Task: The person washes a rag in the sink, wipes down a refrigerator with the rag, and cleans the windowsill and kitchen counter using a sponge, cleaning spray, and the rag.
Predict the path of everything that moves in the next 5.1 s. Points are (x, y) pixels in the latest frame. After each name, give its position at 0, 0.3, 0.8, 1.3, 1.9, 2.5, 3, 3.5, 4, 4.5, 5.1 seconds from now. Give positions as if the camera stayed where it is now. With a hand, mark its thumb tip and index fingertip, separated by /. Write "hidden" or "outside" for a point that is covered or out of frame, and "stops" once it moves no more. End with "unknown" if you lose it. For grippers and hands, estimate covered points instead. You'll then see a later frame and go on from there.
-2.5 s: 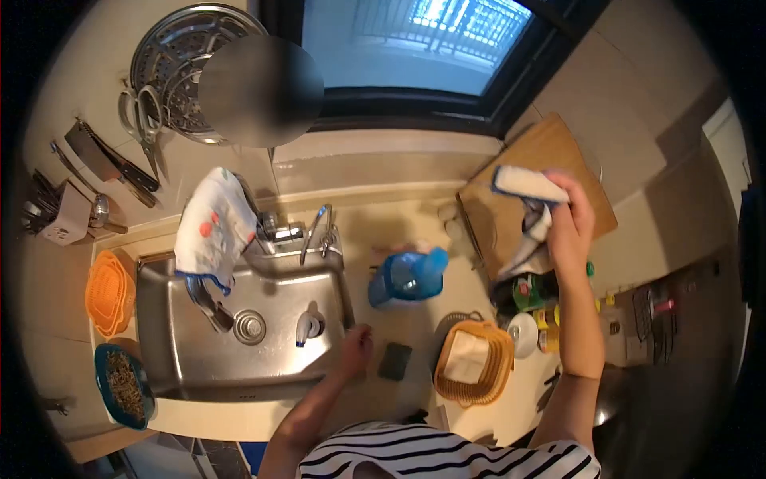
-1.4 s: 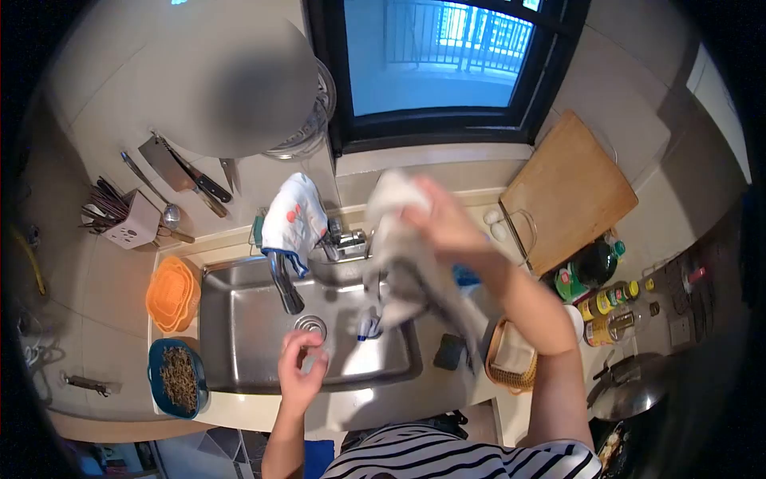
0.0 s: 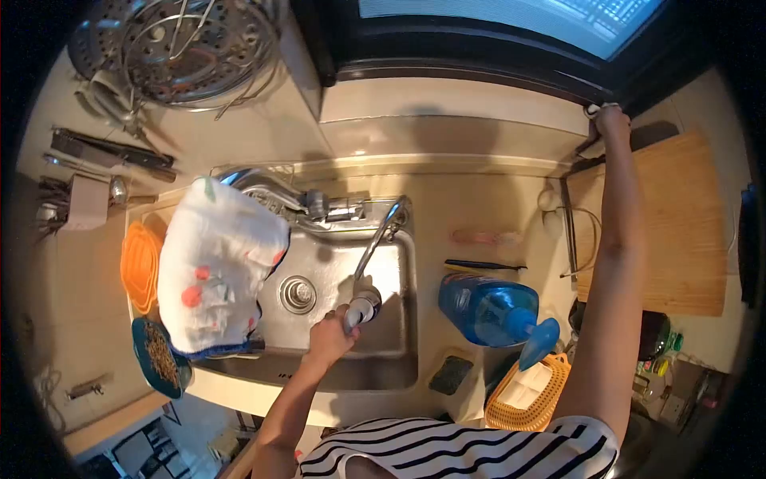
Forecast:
white rag with dark trim: (595, 126) (586, 124) (475, 168) (549, 238) (638, 279) (569, 390) (556, 381) (524, 374) (520, 384) (526, 398) (507, 390)
white spray bottle with blue trigger: (361, 309) (351, 320) (330, 441) hidden (380, 72) (364, 74) (356, 61) stops
large blue pump bottle: (491, 311) (491, 311) (491, 311) (491, 311) (491, 311) (491, 311) (491, 311) (520, 193) (461, 42) (441, 37) (447, 34)
left hand: (355, 329)/(346, 309) (349, 347)/(337, 329) outside unknown
right hand: (603, 112)/(609, 114) (580, 125)/(584, 118) (494, 141)/(461, 124) (631, 114)/(572, 95) (675, 263)/(664, 235) (591, 383)/(590, 368) (591, 378)/(578, 365) (544, 372)/(537, 361) (537, 381)/(524, 378) (541, 392)/(529, 383) (518, 385)/(506, 375)

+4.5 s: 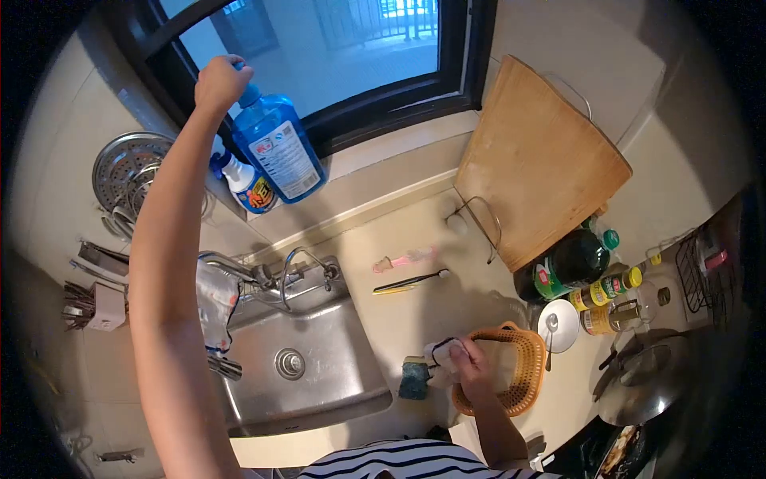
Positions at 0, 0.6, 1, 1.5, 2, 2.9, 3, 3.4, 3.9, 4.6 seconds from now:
white rag with dark trim: (444, 359) (437, 363) (428, 368) (428, 365) (431, 360) (444, 330) (447, 331) (445, 333) (445, 340) (425, 306)
pink brush and black toothbrush: (410, 268) (410, 268) (410, 268) (408, 268) (420, 275) (458, 121) (457, 119) (459, 118) (450, 123) (450, 123)
left hand: (247, 71)/(240, 65) (338, 184)/(349, 163) (384, 268)/(388, 258) (381, 286)/(385, 265) (404, 281)/(400, 267) (456, 132)/(444, 113) (453, 135)/(442, 117) (453, 130)/(447, 121) (441, 142)/(435, 128) (397, 254)/(399, 239)
right hand: (454, 349)/(444, 346) (441, 354)/(432, 352) (432, 363)/(427, 359) (433, 359)/(426, 355) (440, 354)/(433, 351) (458, 320)/(451, 324) (460, 320)/(452, 324) (460, 321)/(453, 326) (460, 327)/(453, 333) (420, 298)/(427, 297)

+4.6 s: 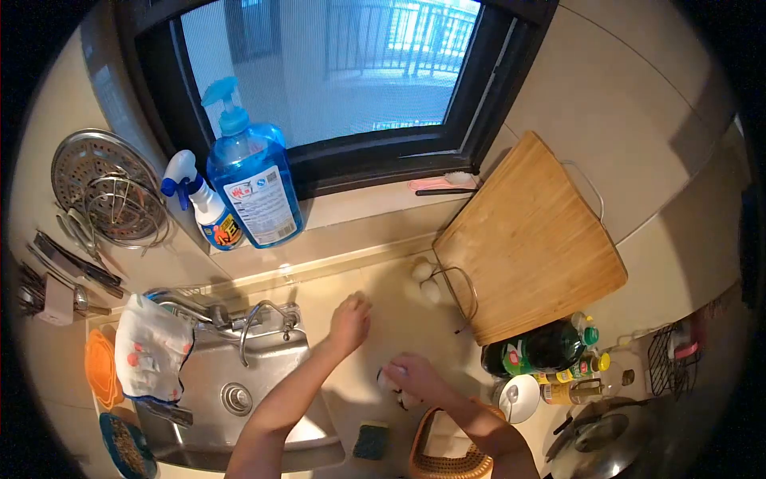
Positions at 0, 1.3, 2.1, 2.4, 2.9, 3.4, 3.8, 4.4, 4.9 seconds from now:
white rag with dark trim: (394, 382) (418, 350) (411, 354) (408, 354) (401, 347) (410, 353) stops
yellow toothbrush: hidden (437, 177) (388, 230) (318, 370) outside hidden hidden hidden hidden
left hand: (366, 316)/(370, 301) (415, 186)/(413, 185) (373, 271)/(376, 280) (299, 417)/(305, 424) outside outside outside outside (337, 451)/(339, 438)
right hand: (388, 370)/(394, 368) (388, 345)/(387, 336) (385, 347)/(386, 339) (384, 348)/(386, 341) (381, 346)/(381, 334) (354, 425)/(347, 418) (354, 454)/(348, 448) (372, 429)/(367, 414) (338, 324)/(336, 322)

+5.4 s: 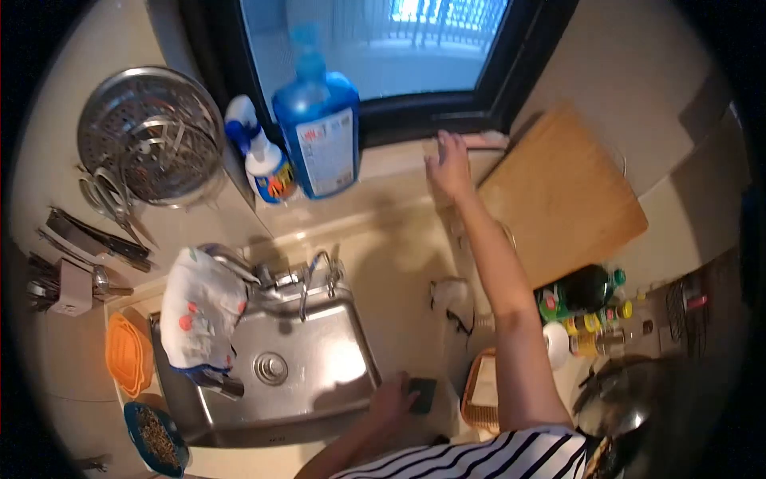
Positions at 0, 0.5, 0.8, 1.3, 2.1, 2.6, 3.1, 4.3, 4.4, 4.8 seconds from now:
white rag with dark trim: (452, 302) (445, 303) (414, 315) (431, 313) stops
yellow and green sponge: (420, 395) (419, 394) (421, 405) (340, 358) (272, 219) (295, 229) (293, 231) (474, 165) (476, 172) (385, 208)
left hand: (416, 395)/(405, 379) (414, 399)/(402, 379) (419, 407)/(410, 388) (341, 361)/(330, 346) (404, 353)/(402, 345) (405, 352)/(401, 345) (404, 354)/(401, 346) (408, 357)/(405, 349) stops
right hand: (435, 157)/(440, 138) (440, 299)/(445, 282) (415, 315)/(414, 303) (347, 330)/(344, 324) (291, 238)/(275, 235) (303, 240)/(286, 233) (305, 247)/(288, 239) (453, 168)/(457, 163) (460, 173)/(467, 172) (388, 208)/(393, 202)

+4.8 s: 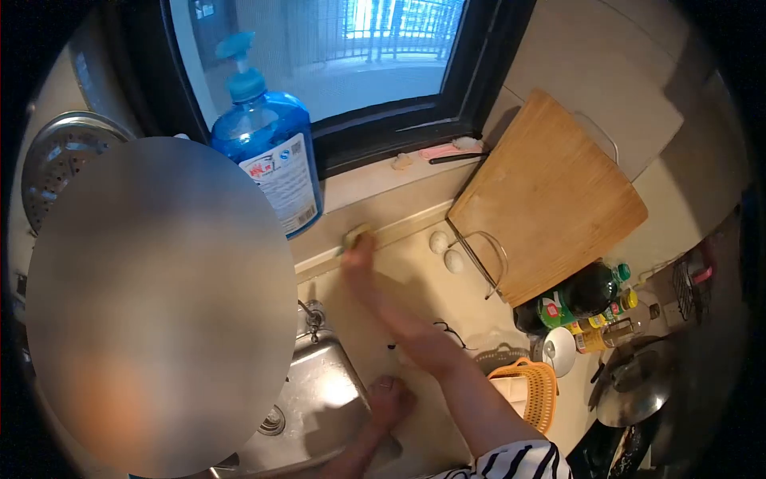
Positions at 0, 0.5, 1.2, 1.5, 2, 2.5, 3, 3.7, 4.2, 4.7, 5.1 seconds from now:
white rag with dark trim: (440, 334) (440, 334) (440, 334) (440, 334) (440, 334) (416, 335) (368, 219) (396, 219) (387, 231) (343, 243) (299, 254)
yellow and green sponge: (358, 237) (264, 262) (400, 222) (262, 280) (397, 243) (366, 420) (348, 436) (396, 388) stops
left hand: (407, 397)/(402, 390) (406, 392)/(399, 392) (407, 391)/(402, 385) (407, 394)/(402, 388) (406, 391)/(398, 383) (362, 422)/(355, 408) (349, 441)/(342, 427) (400, 399)/(389, 385) (403, 398)/(389, 386) stops
right hand: (362, 237)/(366, 230) (273, 278)/(258, 264) (395, 240)/(387, 233) (279, 294)/(267, 288) (397, 266)/(390, 258) (419, 337)/(407, 328) (366, 223)/(374, 210) (405, 222)/(412, 209) (402, 227)/(409, 220) (329, 251)/(334, 229) (270, 274)/(253, 265)

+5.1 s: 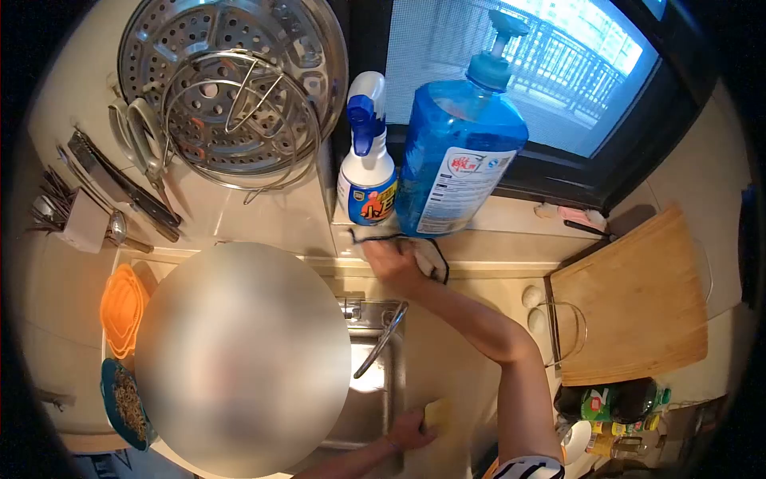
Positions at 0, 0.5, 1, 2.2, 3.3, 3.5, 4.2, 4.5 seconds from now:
white rag with dark trim: (409, 251) (380, 264) (515, 268) (443, 384) (359, 331) (358, 329) (273, 412) (265, 396)
yellow and green sponge: (437, 416) (439, 418) (440, 417) (418, 443) hidden hidden outside outside
left hand: (437, 428)/(426, 417) (437, 431)/(424, 424) (438, 427)/(429, 414) (416, 444)/(408, 426) (286, 393)/(288, 385) (292, 394)/(293, 384) (254, 409)/(262, 410) (263, 411)/(255, 401)
right hand: (377, 259)/(364, 243) (350, 282)/(338, 271) (500, 280)/(496, 272) (433, 400)/(422, 386) (355, 310)/(361, 310) (353, 313)/(362, 311) (253, 401)/(260, 397) (266, 416)/(277, 411)

